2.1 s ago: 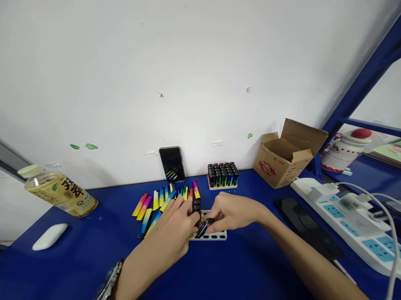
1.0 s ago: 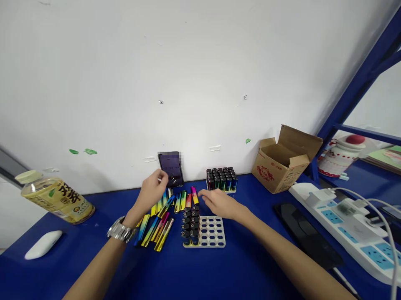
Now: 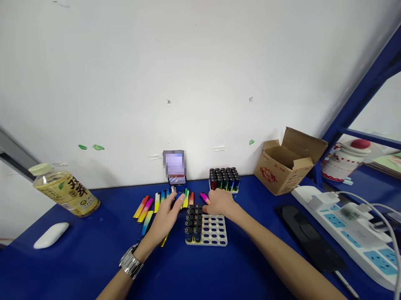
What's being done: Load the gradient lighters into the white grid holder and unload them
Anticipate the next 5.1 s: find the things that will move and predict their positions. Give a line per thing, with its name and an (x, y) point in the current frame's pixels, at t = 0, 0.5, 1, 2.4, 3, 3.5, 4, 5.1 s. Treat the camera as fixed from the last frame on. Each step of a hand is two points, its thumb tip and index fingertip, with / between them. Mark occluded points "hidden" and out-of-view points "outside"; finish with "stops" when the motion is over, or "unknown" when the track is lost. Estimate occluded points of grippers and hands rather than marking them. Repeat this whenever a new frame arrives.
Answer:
blue-yellow gradient lighter: (175, 200) (177, 205) (174, 203) (208, 210) stops
magenta-yellow gradient lighter: (210, 193) (224, 193) (225, 194) (225, 190) (218, 217) (211, 217) (207, 217) (207, 217)
gold-silver gradient lighter: (164, 240) (164, 240) (164, 240) (164, 240) (164, 240) (164, 240) (180, 219) (188, 178)
left hand: (185, 194)/(179, 206) (184, 201)/(173, 212) (182, 197)/(174, 209) (210, 204)/(207, 207) (211, 209)/(201, 212) (190, 197)/(183, 208) (174, 224)/(173, 226) (194, 173)/(197, 177)

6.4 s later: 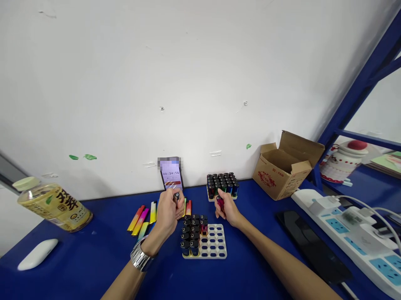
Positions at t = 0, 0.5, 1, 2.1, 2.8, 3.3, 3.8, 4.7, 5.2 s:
gold-silver gradient lighter: (177, 199) (180, 199) (199, 203) (204, 232) stops
pink-gold gradient lighter: (220, 202) (222, 202) (221, 201) (219, 214) (206, 242) stops
yellow-blue gradient lighter: hidden hidden hidden hidden (146, 247) (146, 247) (156, 233) (173, 210) (175, 215)
red gradient lighter: (189, 208) (189, 208) (189, 208) (189, 208) (189, 208) (189, 208) (188, 209) (210, 205) (216, 201)
left hand: (179, 186)/(178, 205) (176, 180)/(188, 199) (201, 198)/(204, 208) (194, 210)/(191, 219) (167, 224)/(161, 225) (160, 226)/(160, 228) (163, 233)/(170, 227) (183, 203)/(179, 212) (183, 210)/(179, 223)
right hand: (218, 187)/(219, 211) (219, 189)/(223, 207) (221, 185)/(219, 207) (210, 205)/(214, 213) (213, 238)/(229, 248) (213, 239)/(224, 243) (197, 204)/(188, 210) (205, 210)/(204, 204) (213, 197)/(209, 199)

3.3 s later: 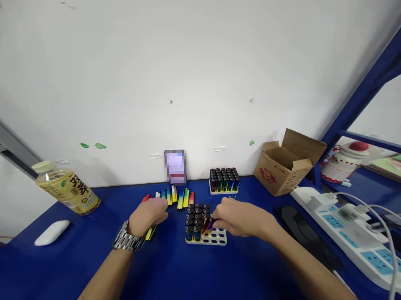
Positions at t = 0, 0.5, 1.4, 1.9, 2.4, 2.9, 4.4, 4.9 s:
yellow-blue gradient lighter: (150, 232) (160, 220) (177, 198) (179, 203) (180, 202) (175, 196) (208, 233) (209, 232)
red gradient lighter: (192, 198) (191, 199) (212, 196) (217, 192) (226, 196) (227, 196) (214, 211) (213, 211)
left hand: (164, 214)/(163, 215) (167, 220)/(173, 215) (187, 193)/(183, 201) (186, 199)/(183, 211) (186, 197)/(183, 211) (181, 192)/(185, 196) (204, 229)/(209, 231) (212, 233)/(213, 233)
right hand: (215, 225)/(225, 230) (199, 195)/(191, 200) (207, 200)/(206, 195) (216, 188)/(211, 191) (224, 186)/(226, 203) (225, 183)/(225, 200) (212, 202)/(216, 215) (212, 204)/(211, 212)

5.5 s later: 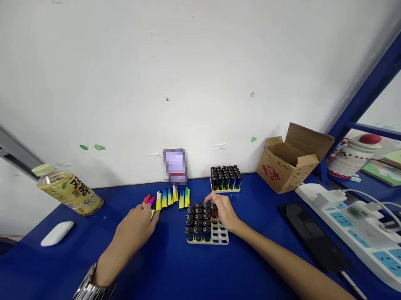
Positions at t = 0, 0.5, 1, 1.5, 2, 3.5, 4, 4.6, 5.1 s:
yellow-teal-blue gradient lighter: (151, 214) (154, 208) (167, 204) (161, 212) (166, 207) (165, 202) (207, 214) (203, 216) (201, 214)
green-yellow gradient lighter: (187, 197) (187, 197) (195, 195) (198, 192) (203, 188) (206, 195) (226, 207) (212, 217) (207, 214)
left hand: (156, 210)/(151, 213) (153, 213)/(154, 216) (165, 204)/(164, 203) (159, 198)/(162, 200) (174, 200)/(169, 214) (165, 193)/(171, 198) (208, 204)/(209, 201) (199, 206)/(197, 216) (202, 202)/(200, 207)
right hand: (213, 191)/(205, 206) (191, 181)/(186, 195) (190, 195)/(194, 201) (197, 200)/(189, 186) (195, 186)/(205, 193) (199, 183)/(201, 195) (221, 217)/(221, 211) (214, 225)/(215, 211) (206, 218)/(214, 205)

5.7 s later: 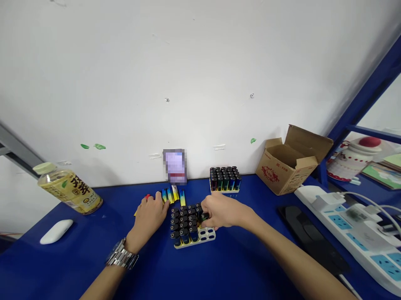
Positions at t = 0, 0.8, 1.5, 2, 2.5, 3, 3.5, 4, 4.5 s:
silver-yellow gradient lighter: (158, 204) (158, 208) (159, 204) (163, 208) (162, 208) (157, 200) (202, 225) (202, 228) (206, 220)
blue-yellow gradient lighter: (182, 197) (192, 197) (201, 191) (205, 192) (205, 192) (203, 192) (214, 196) (214, 222) (207, 229)
left hand: (166, 199)/(160, 201) (159, 211)/(156, 219) (168, 203)/(163, 208) (169, 205)/(165, 219) (168, 204)/(164, 218) (161, 195)/(164, 198) (208, 218)/(208, 214) (205, 215)/(200, 223) (206, 217)/(207, 223)
right hand: (204, 227)/(213, 221) (192, 199)/(191, 199) (197, 183)/(200, 195) (203, 183)/(205, 199) (203, 183)/(204, 199) (202, 179)/(198, 195) (212, 199)/(209, 199) (209, 225)/(213, 235) (205, 231)/(207, 237)

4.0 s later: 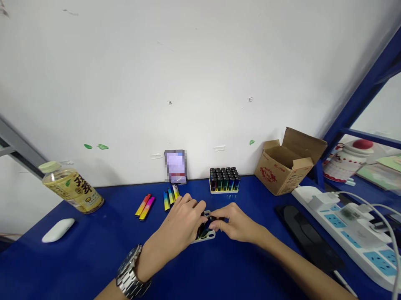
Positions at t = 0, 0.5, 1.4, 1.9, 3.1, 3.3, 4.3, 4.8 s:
silver-yellow gradient lighter: (202, 227) (206, 218) hidden hidden (202, 221) stops
blue-yellow gradient lighter: (214, 221) (207, 228) (204, 227) (203, 229) stops
silver-yellow gradient lighter: (176, 193) (176, 193) (176, 193) (176, 193) (177, 194) (187, 192) (201, 191) (200, 190)
left hand: (206, 213)/(201, 221) (207, 215)/(207, 221) (201, 204)/(202, 221) (181, 200)/(185, 209) (165, 203)/(163, 205) (166, 199)/(166, 202) (174, 198)/(166, 213) (170, 198)/(164, 213)
right hand: (209, 223)/(213, 233) (206, 229)/(207, 235) (203, 228)/(208, 222) (204, 217)/(201, 219) (178, 192)/(175, 196) (188, 196)/(185, 193) (200, 182)/(204, 197) (200, 183)/(204, 196)

